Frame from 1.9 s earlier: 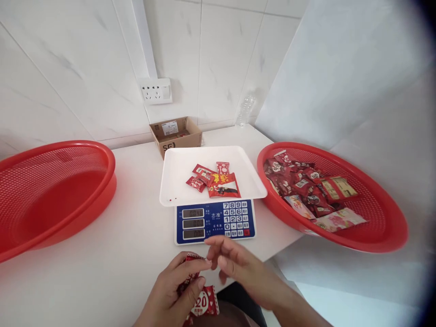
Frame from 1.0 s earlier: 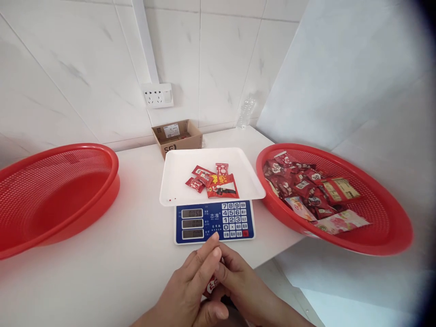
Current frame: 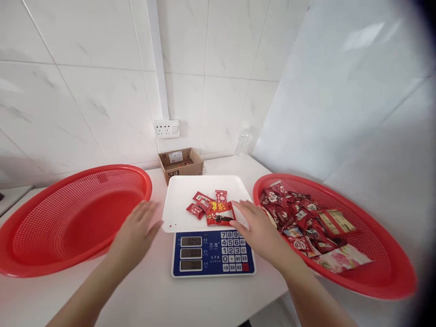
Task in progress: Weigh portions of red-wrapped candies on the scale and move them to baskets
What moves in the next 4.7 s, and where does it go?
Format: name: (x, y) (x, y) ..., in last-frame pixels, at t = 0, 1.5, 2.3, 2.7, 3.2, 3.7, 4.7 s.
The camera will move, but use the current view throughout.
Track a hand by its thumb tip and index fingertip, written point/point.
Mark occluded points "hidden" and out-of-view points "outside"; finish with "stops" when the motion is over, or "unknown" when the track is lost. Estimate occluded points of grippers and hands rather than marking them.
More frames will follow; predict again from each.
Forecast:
bunch of candies with red and yellow packet: (217, 211) (175, 199) (110, 227) stops
small bunch of dark red candies: (203, 200) (206, 200) (206, 194) (195, 206) (108, 211) stops
right hand: (235, 218)/(233, 202) (207, 200)/(208, 192) (207, 197)/(200, 195) (190, 223)/(195, 182) (273, 209)/(265, 193) (282, 217)/(272, 201) (208, 199)/(206, 184)

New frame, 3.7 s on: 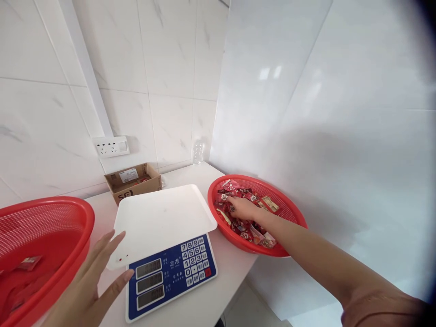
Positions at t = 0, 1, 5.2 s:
left hand: (125, 268)/(121, 235) (117, 285)/(117, 248) unknown
right hand: (233, 214)/(225, 202) (162, 217)/(158, 201) (249, 200)/(247, 197)

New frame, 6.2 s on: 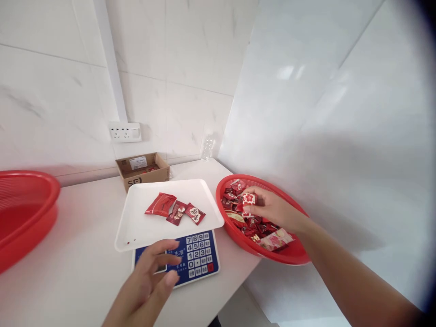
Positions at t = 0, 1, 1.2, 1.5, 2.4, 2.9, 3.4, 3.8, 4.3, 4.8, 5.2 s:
red plastic basket: (20, 213) (20, 213) (20, 213) (20, 213) outside outside outside stops
red and white patterned candy: (249, 201) (185, 220) (181, 218) (181, 218) (181, 218) (181, 218) (181, 218) (182, 219) (142, 225) (100, 231) (68, 236)
right hand: (244, 209)/(239, 200) (193, 221)/(188, 208) (189, 221)/(183, 210) (209, 223)/(206, 207) (239, 237)/(237, 227) (239, 238)/(236, 227) (235, 235)/(234, 224) (236, 235)/(234, 225) (235, 236)/(234, 225) (213, 234)/(210, 215) (183, 218)/(176, 205)

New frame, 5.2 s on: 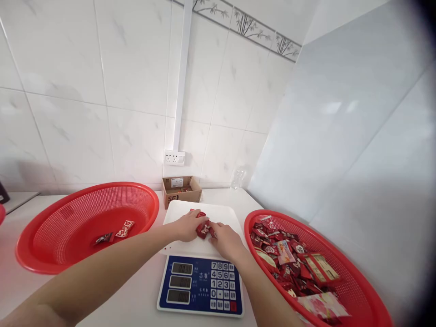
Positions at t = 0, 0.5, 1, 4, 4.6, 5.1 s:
bunch of candies with plain red packet: (205, 227) (204, 218) (198, 227) (98, 244) stops
bunch of three small red candies: hidden hidden hidden (264, 228) (200, 231) (200, 232)
left hand: (202, 234)/(208, 220) (208, 224)/(208, 218) (199, 222)/(202, 215) (172, 280)/(180, 264) (185, 247)/(191, 236) (196, 236)/(197, 232)
right hand: (212, 239)/(207, 225) (207, 224)/(203, 210) (203, 222)/(200, 207) (256, 224)/(256, 220) (208, 226)/(205, 218) (206, 242)/(200, 231)

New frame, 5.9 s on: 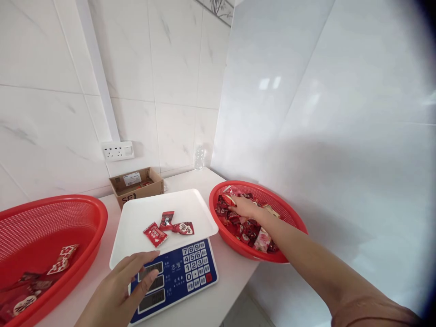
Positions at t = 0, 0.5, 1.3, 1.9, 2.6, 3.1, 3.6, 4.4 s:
red candy packet with cartoon print: (229, 200) (187, 202) (185, 217) stops
tiny red candy: hidden hidden hidden hidden hidden hidden (240, 218) (162, 238)
left hand: (153, 269)/(156, 256) (147, 279)/(154, 264) (107, 325)/(117, 306) outside (177, 259)/(173, 259) unknown
right hand: (229, 209)/(228, 200) (193, 202)/(191, 195) (196, 230)/(188, 219) (225, 242)/(224, 236) (232, 251)/(224, 243) unknown

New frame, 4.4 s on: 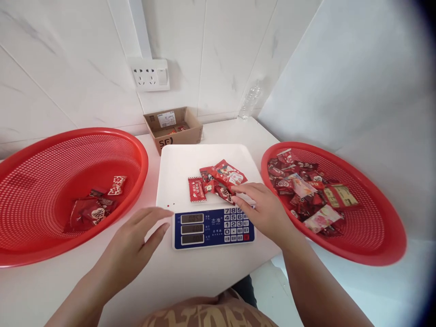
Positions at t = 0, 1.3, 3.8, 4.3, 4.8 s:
red plastic basket: (68, 193) (68, 193) hidden hidden (53, 183)
left hand: (167, 225)/(172, 216) (174, 213)/(180, 196) unknown
right hand: (234, 195)/(230, 188) (240, 190)/(236, 177) (256, 197)/(251, 185) (249, 195)/(244, 185) (220, 197)/(214, 187)

